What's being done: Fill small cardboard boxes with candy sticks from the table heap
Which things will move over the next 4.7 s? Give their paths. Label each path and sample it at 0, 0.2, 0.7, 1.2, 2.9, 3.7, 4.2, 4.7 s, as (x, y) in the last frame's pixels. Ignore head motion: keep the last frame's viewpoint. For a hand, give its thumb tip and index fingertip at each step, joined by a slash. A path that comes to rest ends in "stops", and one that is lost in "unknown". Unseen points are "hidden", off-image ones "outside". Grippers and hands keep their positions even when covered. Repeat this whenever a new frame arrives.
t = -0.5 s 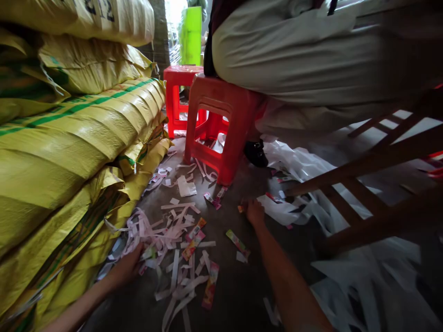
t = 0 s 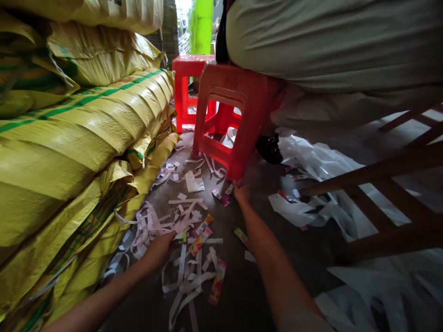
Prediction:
bunch of colorful candy sticks: (239, 185) (230, 191) (223, 203) (241, 246) (237, 258) (246, 265) (274, 236) hidden
small bunch of orange and green candy sticks: (201, 235) (201, 236) (205, 230) (185, 215) hidden hidden hidden hidden
left hand: (175, 245)/(178, 242) (191, 243)/(193, 234) (202, 241)/(201, 234) (184, 226)/(185, 219) (206, 271)/(210, 264) (179, 285)/(183, 275) (190, 286)/(196, 272) (166, 287)/(173, 272)
right hand: (234, 187)/(241, 189) (229, 194)/(232, 193) (226, 210)/(227, 209) (235, 255)/(239, 255) (226, 267)/(228, 257) (240, 287)/(238, 276) (290, 251)/(282, 242) unknown

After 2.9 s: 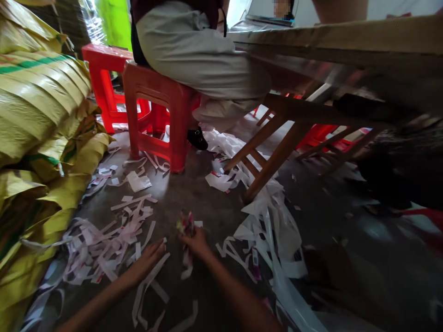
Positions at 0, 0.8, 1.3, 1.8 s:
bunch of colorful candy sticks: (186, 224) (190, 228) (210, 201) hidden
left hand: (161, 243)/(166, 241) (139, 274)/(142, 265) (151, 267)/(155, 254) (126, 283)/(131, 268)
right hand: (179, 235)/(181, 228) (190, 242)/(189, 236) (219, 206)/(215, 203) unknown

